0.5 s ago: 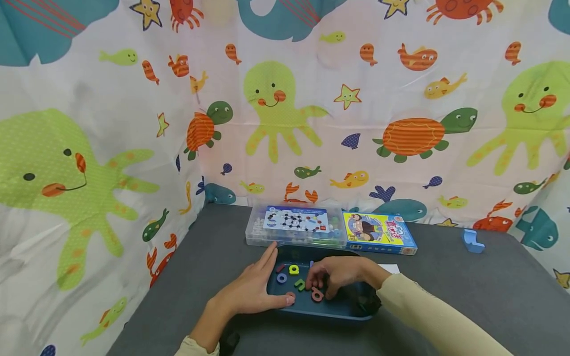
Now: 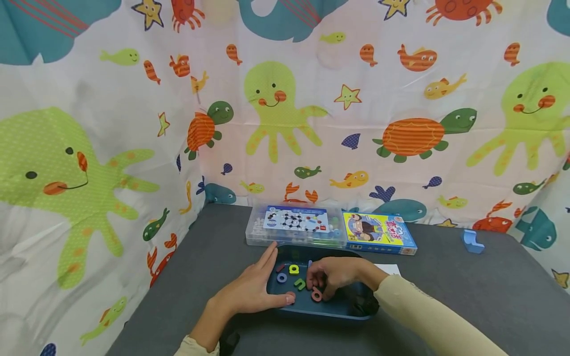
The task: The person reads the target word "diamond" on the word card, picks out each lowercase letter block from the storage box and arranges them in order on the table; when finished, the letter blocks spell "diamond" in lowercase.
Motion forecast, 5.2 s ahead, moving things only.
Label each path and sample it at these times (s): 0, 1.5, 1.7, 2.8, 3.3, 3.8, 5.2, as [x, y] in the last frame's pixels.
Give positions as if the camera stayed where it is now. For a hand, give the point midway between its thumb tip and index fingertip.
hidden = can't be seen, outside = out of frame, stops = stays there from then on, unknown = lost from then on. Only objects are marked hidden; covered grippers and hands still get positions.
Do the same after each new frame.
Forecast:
dark teal storage box: hidden [321, 284] [321, 284] [321, 282] [306, 279] [302, 277] [302, 279]
reddish-brown letter d block: [317, 295] [305, 274] [310, 264] [377, 254] [394, 270] [386, 293] [380, 294]
right hand: [318, 291] [306, 272] [309, 261] [373, 251] [387, 265] [380, 290] [377, 299]

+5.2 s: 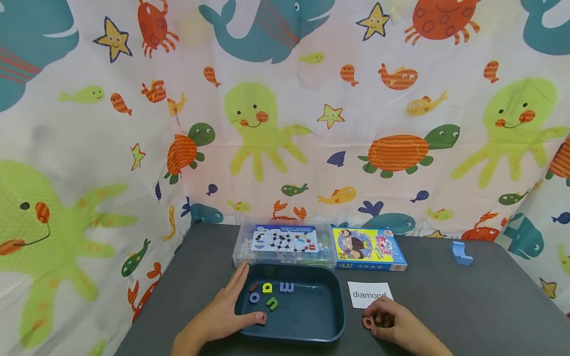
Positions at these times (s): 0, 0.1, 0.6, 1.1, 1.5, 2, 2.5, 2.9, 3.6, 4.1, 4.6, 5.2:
right hand: [367, 321] [369, 322] [368, 321] [365, 319] [365, 313] [377, 294] [364, 230] [309, 218] [264, 243] [255, 266] [257, 282] [257, 287]

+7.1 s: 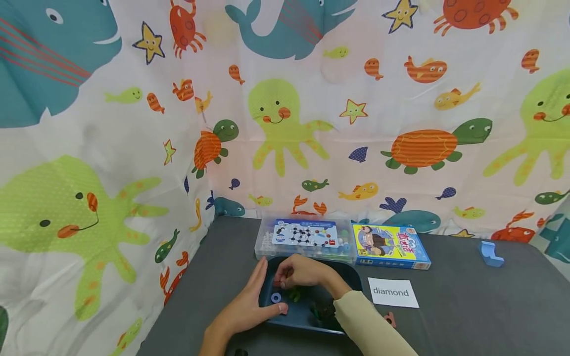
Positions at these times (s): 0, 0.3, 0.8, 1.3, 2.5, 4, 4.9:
dark red letter i block: [278, 284] [287, 271] [317, 260] [346, 269] [403, 314] [400, 319] [398, 319]
right hand: [281, 282] [291, 272] [319, 259] [350, 264] [402, 304] [400, 316] [400, 309]

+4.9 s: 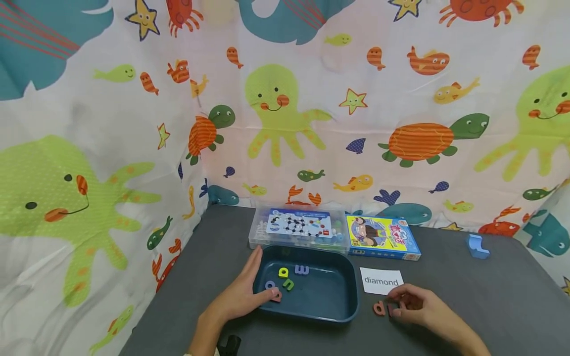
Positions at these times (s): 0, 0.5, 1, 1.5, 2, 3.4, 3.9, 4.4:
right hand: [390, 298] [379, 245] [334, 222] [304, 219] [282, 242] [281, 272] [280, 277] [280, 281]

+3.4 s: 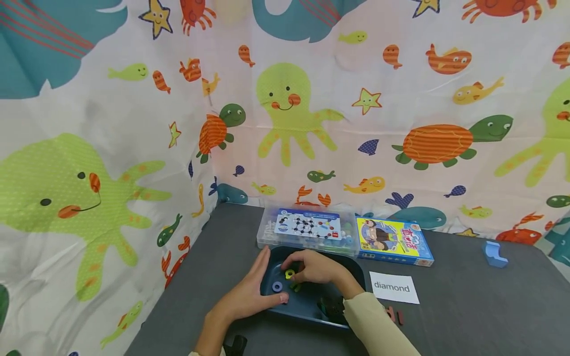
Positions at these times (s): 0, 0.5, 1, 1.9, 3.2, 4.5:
yellow letter a block: [289, 274] [287, 279] [288, 281] [287, 277] [335, 250] [371, 265]
right hand: [288, 273] [288, 278] [288, 282] [287, 275] [334, 245] [372, 264]

